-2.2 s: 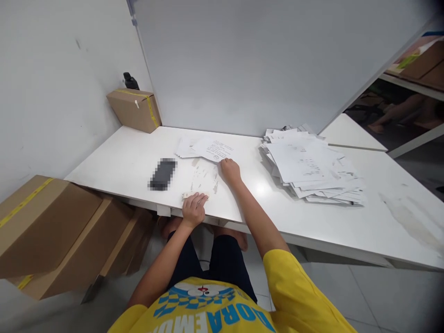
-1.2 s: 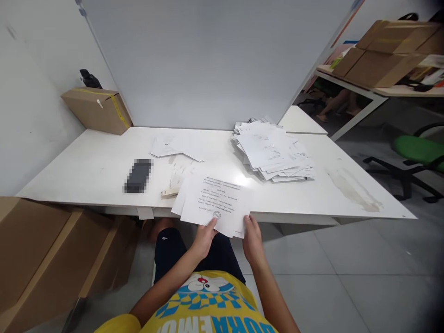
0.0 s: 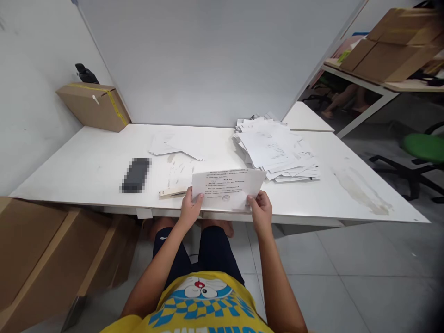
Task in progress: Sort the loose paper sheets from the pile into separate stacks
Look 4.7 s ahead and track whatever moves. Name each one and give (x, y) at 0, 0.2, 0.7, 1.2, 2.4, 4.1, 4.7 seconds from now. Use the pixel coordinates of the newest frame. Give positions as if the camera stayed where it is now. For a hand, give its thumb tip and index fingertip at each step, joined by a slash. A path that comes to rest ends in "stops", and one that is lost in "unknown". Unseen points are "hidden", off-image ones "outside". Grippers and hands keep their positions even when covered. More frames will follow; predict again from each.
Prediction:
white paper sheets with text and round stamp: (227, 189) (223, 201) (213, 207) (211, 209) (212, 206) (275, 144) (275, 144)
left hand: (203, 193)/(200, 186) (200, 204)/(192, 192) (189, 212)/(188, 207) (183, 215)/(186, 209) (177, 200)/(184, 187) stops
right hand: (249, 194)/(250, 192) (248, 206)/(249, 198) (237, 208)/(239, 199) (237, 208)/(239, 199) (237, 207)/(238, 198) (238, 153)/(250, 140) (206, 156)/(205, 159)

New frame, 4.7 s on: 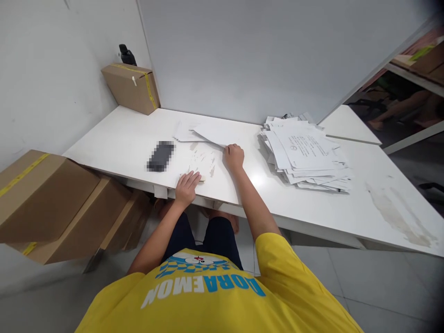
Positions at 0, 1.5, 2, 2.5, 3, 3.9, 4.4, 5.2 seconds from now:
white paper sheets with sparse printed lines: (209, 140) (241, 199) (263, 195) (262, 177) (255, 183) (227, 199) stops
left hand: (193, 184)/(201, 176) (229, 205)/(230, 203) (231, 204)/(227, 193) (231, 179)/(228, 171) (227, 188)/(224, 175) (208, 203)/(201, 187) (207, 207)/(200, 188) (200, 182)/(206, 175)
right hand: (228, 147)/(226, 150) (271, 212)/(269, 207) (283, 211)/(281, 205) (280, 187)/(285, 183) (277, 197)/(277, 192) (254, 207)/(259, 196) stops

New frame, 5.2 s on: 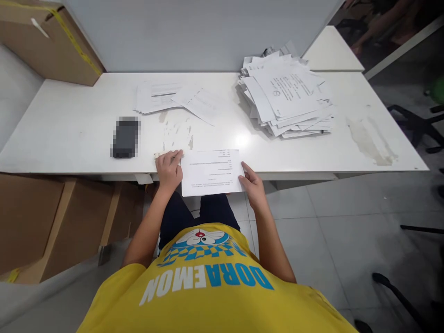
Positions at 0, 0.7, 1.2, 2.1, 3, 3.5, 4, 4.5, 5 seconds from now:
white paper sheets with sparse printed lines: (212, 172) (224, 156) (281, 81) (284, 75) (293, 81) stops
white paper sheets with faint table: (199, 103) (199, 103) (199, 103) (199, 103) (209, 114) (221, 142) (215, 172) (223, 179) (246, 152)
left hand: (179, 162)/(183, 152) (176, 160)/(181, 153) (175, 162)/(179, 153) (175, 165)/(179, 154) (177, 166)/(180, 154) (177, 164)/(180, 154) (217, 186)/(221, 179) (224, 192)/(223, 172) (203, 163)/(195, 149)
right hand: (240, 175)/(242, 163) (256, 162)/(260, 148) (292, 101)/(315, 95) (258, 100)/(267, 89) (212, 134)/(224, 120) (226, 165)/(238, 149) (241, 175)/(236, 169) (252, 180)/(248, 180) (265, 157)/(265, 151)

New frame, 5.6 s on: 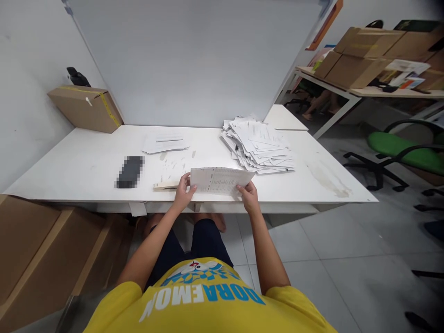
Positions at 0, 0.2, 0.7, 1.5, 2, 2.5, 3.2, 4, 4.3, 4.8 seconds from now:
white paper sheets with faint table: (219, 181) (219, 181) (209, 200) (209, 205) (207, 198) (204, 196) (204, 199) (211, 188) (254, 131) (259, 141)
left hand: (196, 185)/(192, 174) (197, 186)/(195, 185) (189, 203)/(188, 201) (184, 206)/(182, 198) (177, 204)/(175, 195) (174, 197)/(179, 187) (166, 191)/(176, 184) (170, 190)/(176, 183) (171, 191)/(175, 184) (172, 195)/(177, 186)
right hand: (237, 184)/(237, 177) (238, 184)/(237, 177) (229, 197)/(229, 187) (230, 204)/(234, 193) (227, 196)/(232, 183) (224, 191)/(226, 179) (224, 187)/(224, 178) (235, 182)/(236, 170) (268, 146)/(271, 141) (265, 151)/(281, 149)

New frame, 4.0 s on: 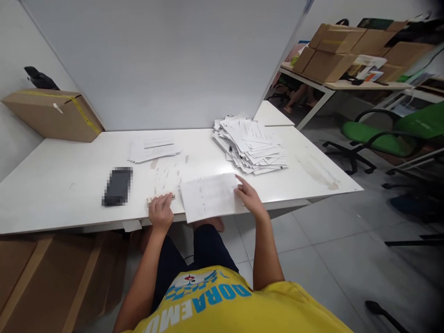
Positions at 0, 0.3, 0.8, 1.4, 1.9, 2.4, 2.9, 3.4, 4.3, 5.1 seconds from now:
white paper sheets with faint table: (212, 196) (250, 132) (257, 142) stops
white printed forms with dark stripe: (157, 145) (157, 145) (157, 145) (158, 149) (160, 150) (165, 153) (212, 193) stops
left hand: (167, 202)/(172, 193) (169, 203)/(172, 194) (170, 207)/(174, 196) (172, 209)/(176, 199) (173, 210)/(176, 200) (174, 210)/(177, 198) (175, 203)/(175, 193) (192, 211)/(197, 198) (195, 209)/(199, 198) (195, 208)/(199, 199)
right hand: (236, 188)/(235, 174) (266, 147)/(267, 141) (261, 152)/(276, 149) (176, 151)/(183, 149) (183, 156)/(182, 151) (190, 157)/(188, 155) (238, 208)/(237, 204) (239, 209)/(237, 202) stops

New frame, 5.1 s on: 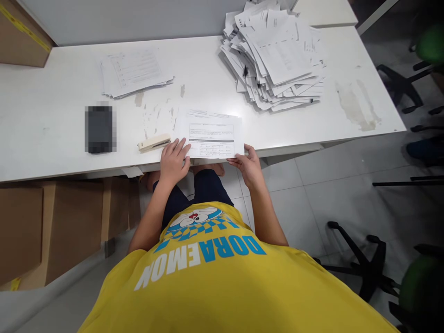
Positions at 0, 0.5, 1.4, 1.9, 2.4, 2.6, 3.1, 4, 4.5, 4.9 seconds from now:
white printed forms with dark stripe: (211, 135) (212, 137) (215, 137) (221, 126) (223, 118) (220, 118) (229, 106) (221, 89) (249, 56) (227, 65)
left hand: (187, 156)/(192, 145) (188, 158)/(192, 147) (187, 157)/(192, 148) (200, 146)/(188, 128) (202, 114)/(185, 97) (195, 114)/(181, 96) (197, 114)/(187, 99) (185, 116)/(194, 105) unknown
right hand: (235, 153)/(239, 146) (235, 154)/(239, 146) (236, 154)/(240, 144) (243, 144)/(245, 140) (243, 133)/(243, 131) (243, 133)/(243, 128) (250, 126)/(253, 119) (249, 110)/(251, 99) (248, 102)/(249, 86) (246, 97)/(248, 83)

